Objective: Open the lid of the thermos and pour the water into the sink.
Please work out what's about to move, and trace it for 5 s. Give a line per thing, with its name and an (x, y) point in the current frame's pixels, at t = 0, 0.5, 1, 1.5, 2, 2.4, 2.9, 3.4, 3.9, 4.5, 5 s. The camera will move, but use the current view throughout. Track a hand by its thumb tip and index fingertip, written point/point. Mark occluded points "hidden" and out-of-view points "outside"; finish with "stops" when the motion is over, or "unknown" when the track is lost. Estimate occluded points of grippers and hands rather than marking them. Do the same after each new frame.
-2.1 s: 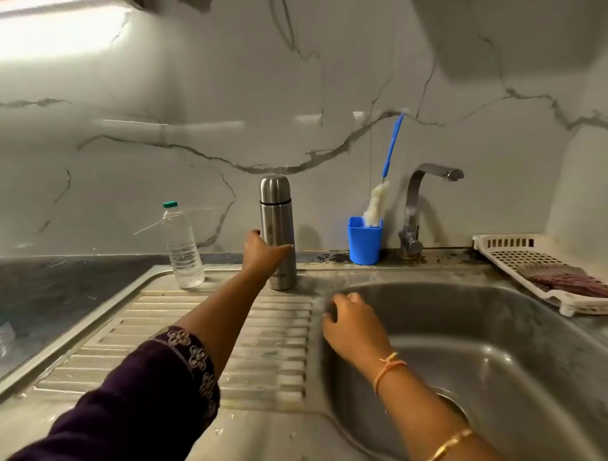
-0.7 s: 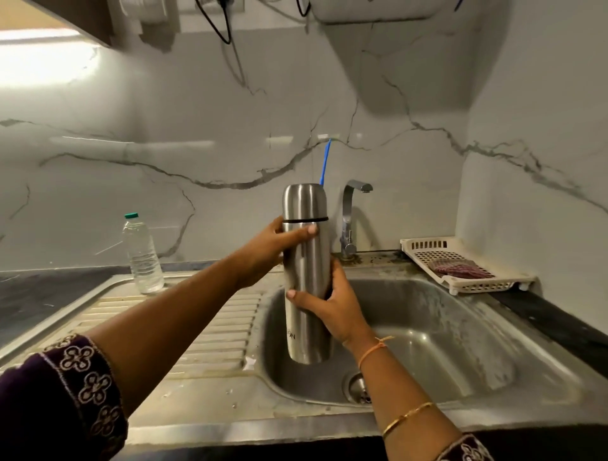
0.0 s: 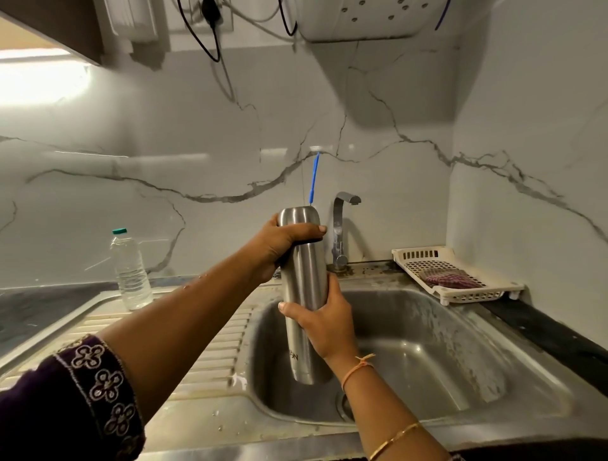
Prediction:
stainless steel thermos body: (307, 304) (309, 307) (308, 307) (306, 307) (304, 312) (305, 317) (300, 318) (283, 327) (282, 330) (292, 324) (292, 324)
steel thermos cup lid: (299, 222) (297, 233) (296, 231) (292, 234) (240, 213) (182, 304) (165, 318) (161, 322) stops
black thermos stopper: hidden hidden hidden hidden (285, 238) (290, 242) (284, 246) (261, 256) (260, 251) (269, 252) (272, 249)
left hand: (325, 232)/(303, 219) (312, 238)/(294, 225) (309, 229)/(286, 211) (314, 239)/(284, 206) (258, 205)/(237, 211) (205, 313)/(174, 294) (179, 331)/(155, 305) (244, 258)/(230, 250) (284, 254)/(277, 246) (277, 254)/(271, 236) (281, 252)/(265, 227)
right hand: (280, 303)/(308, 272) (283, 306)/(313, 278) (282, 303)/(316, 274) (280, 308)/(312, 279) (277, 314)/(309, 281) (278, 317)/(309, 289) (274, 319)/(303, 291) (258, 337)/(283, 296) (255, 333)/(277, 298) (263, 327)/(293, 295) (263, 324)/(294, 293)

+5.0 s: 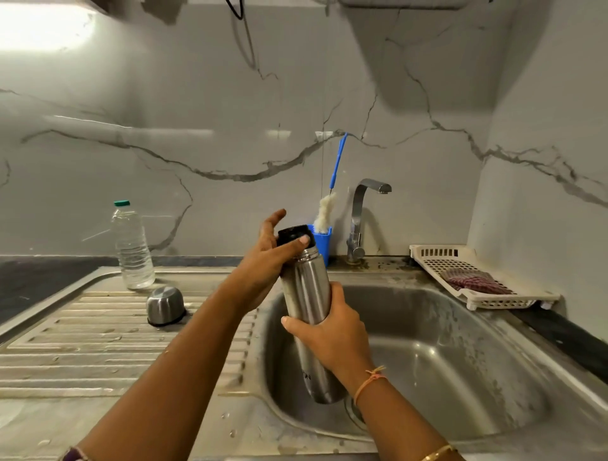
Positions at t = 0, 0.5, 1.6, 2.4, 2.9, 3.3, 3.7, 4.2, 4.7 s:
stainless steel thermos body: (313, 321) (315, 322) (314, 318) (323, 320) (323, 325) (325, 326) (321, 324) (351, 319) (369, 333)
black thermos stopper: (295, 237) (297, 238) (292, 235) (247, 270) (143, 319) (149, 326) (146, 328) (143, 332) (143, 332)
left hand: (307, 240)/(288, 211) (305, 238)/(290, 211) (306, 241)/(295, 214) (261, 262)/(239, 256) (160, 337)/(149, 301) (156, 346)/(155, 306) (174, 293)/(151, 266) (292, 319)/(279, 302) (269, 345)/(256, 327)
right hand: (281, 319)/(314, 286) (283, 319)/(315, 286) (284, 317)/(318, 284) (294, 320)/(327, 293) (294, 326)/(327, 302) (295, 328)/(328, 299) (293, 334)/(321, 295) (322, 328)/(347, 287) (346, 343)/(369, 295)

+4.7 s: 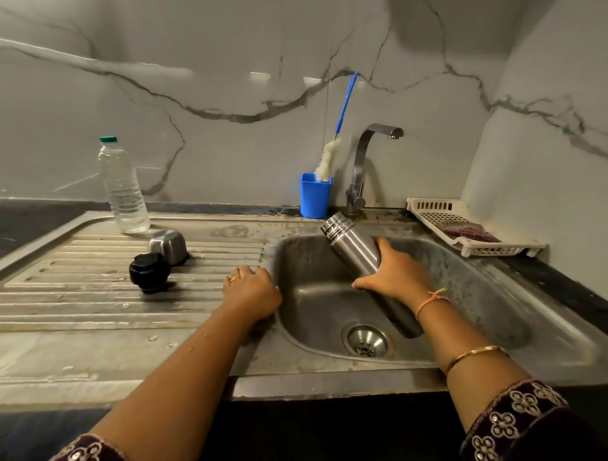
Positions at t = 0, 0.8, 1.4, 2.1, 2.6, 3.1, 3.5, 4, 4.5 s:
stainless steel thermos body: (372, 275) (366, 284) (367, 288) (362, 287) (360, 288) (363, 285) (362, 282) (364, 280) (366, 279)
left hand: (277, 286)/(262, 270) (273, 283)/(264, 266) (270, 285)/(264, 266) (272, 285)/(265, 269) (268, 287)/(265, 269) stops
right hand: (351, 283)/(374, 240) (350, 298)/(362, 258) (351, 304)/(361, 263) (345, 304)/(355, 264) (344, 305)/(353, 266) (349, 302)/(354, 262) (350, 297)/(353, 252) (353, 296)/(355, 250) (353, 295)/(355, 246)

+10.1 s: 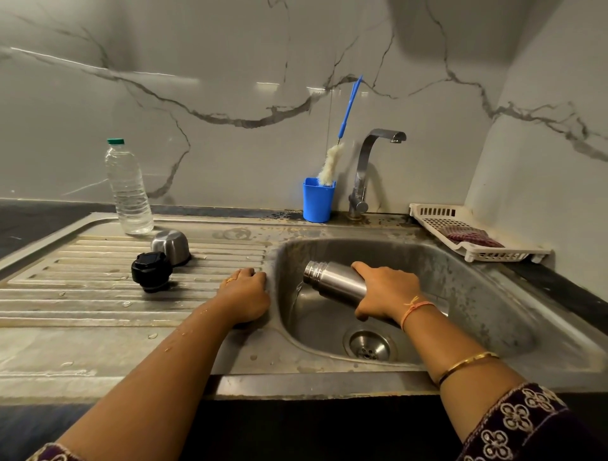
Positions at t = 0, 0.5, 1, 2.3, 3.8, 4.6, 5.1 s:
right hand: (356, 310)/(351, 262) (358, 309)/(354, 264) (357, 311)/(353, 267) (356, 312)/(350, 266) (359, 314)/(353, 271) (360, 313)/(349, 270) (357, 316)/(346, 273)

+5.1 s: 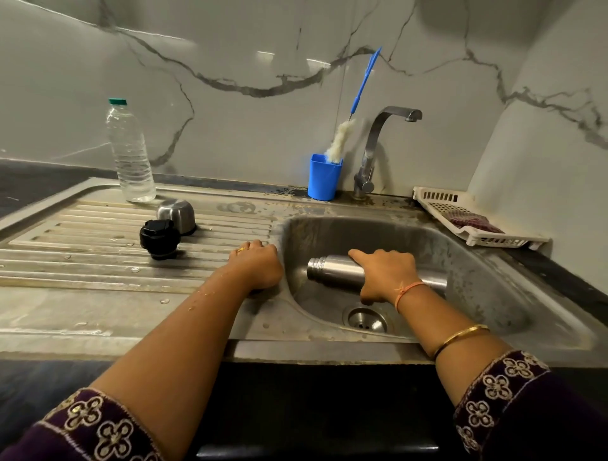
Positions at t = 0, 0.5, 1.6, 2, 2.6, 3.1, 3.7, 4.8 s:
stainless steel thermos body: (375, 275) (370, 278) (387, 215) (394, 202) (397, 245) (393, 251) (356, 198) (266, 171)
left hand: (275, 264)/(271, 249) (276, 264)/(272, 246) (275, 263)/(272, 246) (272, 265)/(265, 227) (272, 255)/(267, 231) (292, 248)/(282, 223) (345, 278)/(329, 229) (294, 222)/(260, 200)
right hand: (361, 292)/(351, 251) (358, 288)/(341, 247) (374, 229)/(345, 203) (381, 222)/(357, 185) (384, 266)/(360, 230) (383, 268)/(358, 243) (361, 216)/(340, 220) (334, 229)/(326, 234)

